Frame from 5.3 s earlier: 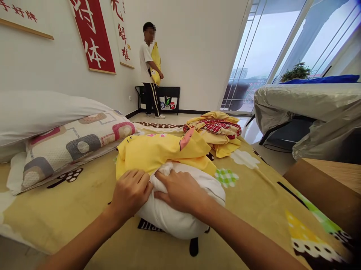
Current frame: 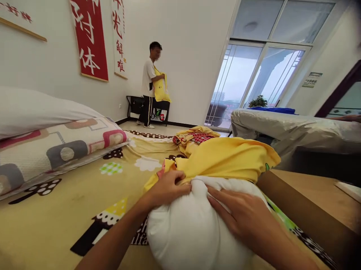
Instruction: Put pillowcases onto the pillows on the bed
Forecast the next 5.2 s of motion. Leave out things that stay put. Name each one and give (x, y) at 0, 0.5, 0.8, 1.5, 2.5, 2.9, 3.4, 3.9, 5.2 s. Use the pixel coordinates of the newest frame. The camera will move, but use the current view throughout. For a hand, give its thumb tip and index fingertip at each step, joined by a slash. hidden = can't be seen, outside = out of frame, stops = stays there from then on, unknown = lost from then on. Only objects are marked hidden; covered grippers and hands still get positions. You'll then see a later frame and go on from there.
white pillow: (200, 221) (199, 220) (201, 230) (204, 239) (217, 232) (217, 214) (185, 162) (180, 161) (179, 166)
yellow pillowcase: (217, 161) (208, 163) (206, 166) (205, 169) (215, 176) (209, 174) (183, 134) (180, 134) (171, 137)
left hand: (191, 189)/(180, 189) (192, 200)/(180, 202) (181, 201)/(186, 196) (191, 218)/(197, 225) (174, 204)/(177, 210) (161, 203)/(162, 214) (147, 173)/(146, 173) (147, 173)/(146, 174) (137, 170)/(139, 184)
right hand: (208, 200)/(204, 195) (193, 182)/(188, 176) (203, 198)/(203, 196) (203, 201)/(204, 191) outside (175, 217)/(175, 223) (156, 170)/(156, 172) (153, 188)/(150, 178) (142, 184)/(139, 177)

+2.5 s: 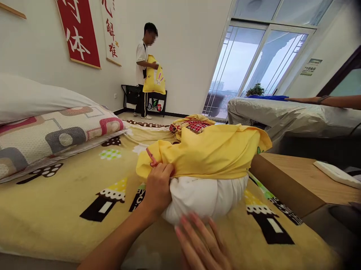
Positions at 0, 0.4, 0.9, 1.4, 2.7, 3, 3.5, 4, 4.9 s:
white pillow: (204, 195) (206, 182) (180, 144) (175, 144) (174, 146) (156, 160) (166, 169) (160, 181) (159, 162)
yellow pillowcase: (206, 152) (200, 151) (178, 118) (176, 119) (166, 119) (150, 127) (141, 147) (146, 147) (164, 184)
left hand: (169, 177)/(172, 181) (158, 176)/(159, 184) (145, 154)/(144, 155) (145, 156)/(144, 157) (135, 149)/(138, 160) (123, 167)/(125, 180) (139, 192)/(142, 205) (116, 192)/(119, 196) (132, 181)/(135, 177)
right hand: (191, 244)/(180, 230) (170, 187)/(170, 193) (153, 152)/(154, 154) (151, 167)/(148, 159) (140, 162)/(137, 157) (165, 175)/(162, 155) (164, 189)/(160, 170) (189, 140)/(188, 140) (195, 170)/(195, 168)

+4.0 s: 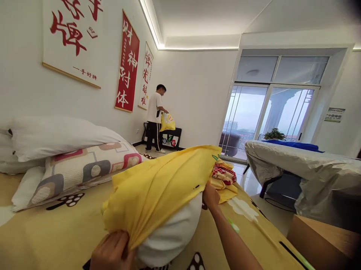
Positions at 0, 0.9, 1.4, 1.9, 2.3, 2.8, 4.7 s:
white pillow: (172, 234) (173, 208) (174, 185) (172, 184) (174, 188) (168, 216) hidden
yellow pillowcase: (161, 187) (178, 240) (178, 225) (177, 212) (185, 228) (186, 183) hidden
left hand: (127, 238)/(128, 245) (145, 228)/(147, 223) (147, 179)/(139, 185) (149, 180)/(134, 187) (154, 179)/(143, 191) (135, 211)/(130, 222) unknown
right hand: (204, 184)/(203, 185) (213, 227)/(212, 224) (213, 197)/(221, 208) (213, 189)/(214, 196) (212, 188)/(213, 198) (205, 224)/(209, 233) unknown

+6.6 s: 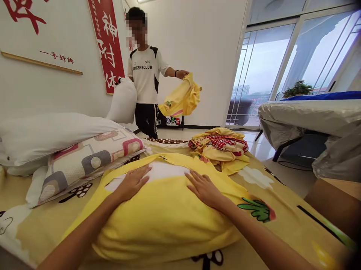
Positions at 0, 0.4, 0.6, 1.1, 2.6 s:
white pillow: (164, 172) (153, 174) (149, 178) (179, 191) (188, 175)
yellow pillowcase: (166, 208) (165, 208) (161, 214) (195, 243) (184, 229)
left hand: (147, 174)/(150, 167) (115, 192)/(119, 188) (114, 193)/(107, 199) unknown
right hand: (188, 184)/(186, 173) (184, 178)/(183, 173) (182, 173)/(193, 181) (237, 182)/(256, 198) (216, 190)/(230, 197)

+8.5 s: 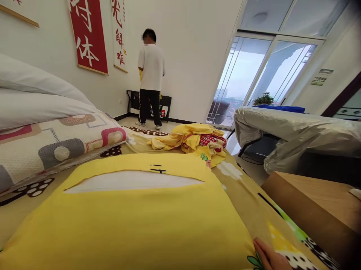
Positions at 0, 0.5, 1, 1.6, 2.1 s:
yellow pillowcase: (135, 218) (136, 215) (153, 218) (153, 224) (149, 216)
right hand: (254, 242)/(250, 247) (253, 236)/(246, 235) (183, 183)/(177, 175) (204, 174)/(198, 170) (210, 170)/(203, 165)

